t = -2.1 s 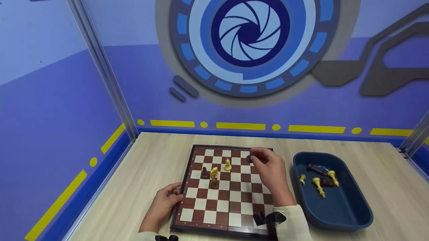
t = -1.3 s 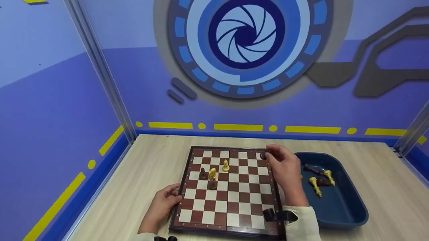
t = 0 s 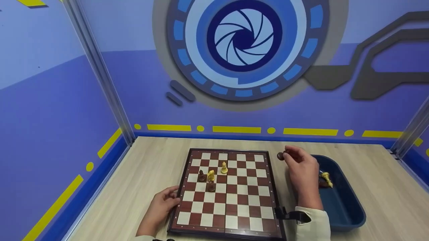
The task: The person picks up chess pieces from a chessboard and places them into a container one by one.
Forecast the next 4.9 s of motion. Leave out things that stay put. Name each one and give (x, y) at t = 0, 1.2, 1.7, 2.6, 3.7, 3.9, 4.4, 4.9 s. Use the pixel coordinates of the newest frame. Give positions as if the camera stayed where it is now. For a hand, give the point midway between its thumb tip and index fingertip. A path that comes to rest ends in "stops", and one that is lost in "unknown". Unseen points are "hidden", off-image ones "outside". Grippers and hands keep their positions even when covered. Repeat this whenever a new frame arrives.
dark brown chess piece: (282, 156) (298, 162) (301, 165) hidden (301, 175) stops
right hand: (287, 152) (304, 156) (306, 159) (298, 157) (256, 160) (248, 162) (236, 168) (224, 174)

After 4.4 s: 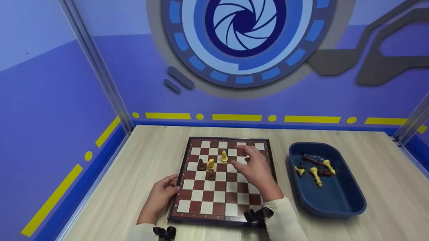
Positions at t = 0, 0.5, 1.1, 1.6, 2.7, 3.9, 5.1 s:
dark brown chess piece: (210, 175) (210, 175) (210, 175) (211, 175) (211, 175) (275, 171) (310, 172)
right hand: (236, 156) (224, 163) (214, 171) (211, 174) (213, 173) (279, 169) (313, 169)

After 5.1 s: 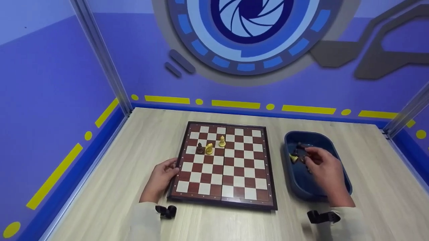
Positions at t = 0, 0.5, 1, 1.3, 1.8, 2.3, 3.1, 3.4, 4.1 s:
dark brown chess piece: (303, 159) (308, 162) (308, 164) (303, 179) hidden hidden hidden hidden hidden
right hand: (306, 156) (310, 157) (310, 159) (309, 159) (298, 158) (286, 153) (261, 147) (253, 145) (241, 142)

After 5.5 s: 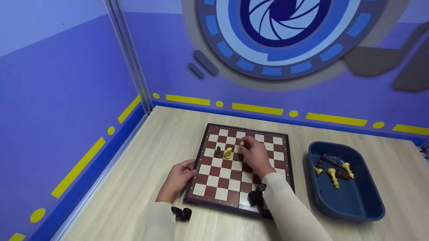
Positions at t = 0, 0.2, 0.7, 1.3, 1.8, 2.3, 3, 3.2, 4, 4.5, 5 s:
cream chess bishop: (241, 146) (241, 146) (241, 146) (246, 147) (258, 149) (268, 153) (285, 159) (292, 160) (315, 163) (323, 168) (324, 170)
right hand: (242, 146) (242, 146) (242, 146) (248, 147) (259, 148) (267, 151) (286, 156) (292, 157) (314, 160) (320, 163) (322, 165)

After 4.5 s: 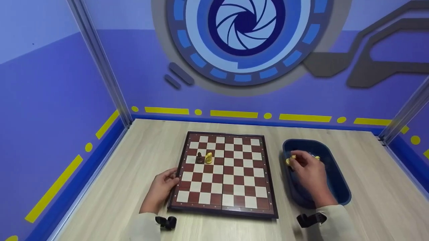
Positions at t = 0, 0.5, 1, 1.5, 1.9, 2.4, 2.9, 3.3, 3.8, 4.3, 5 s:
cream chess bishop: (290, 161) (291, 162) (301, 171) stops
right hand: (292, 158) (294, 160) (297, 159) (294, 159) (290, 157) (281, 154) (271, 153) (263, 153) (251, 153) (239, 154) (224, 157)

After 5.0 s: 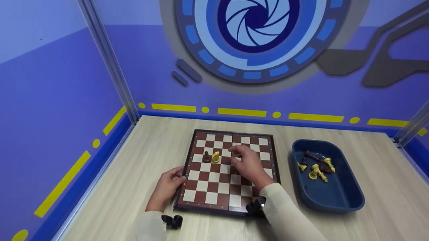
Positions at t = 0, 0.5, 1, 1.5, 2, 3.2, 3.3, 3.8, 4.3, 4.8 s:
cream chess knight: (216, 157) (216, 157) (215, 158) (216, 158) (218, 158) (231, 160) (232, 160) (240, 162) (250, 164) (262, 164)
right hand: (232, 156) (223, 156) (217, 157) (218, 158) (220, 156) (233, 159) (234, 160) (242, 162) (252, 164) (265, 164)

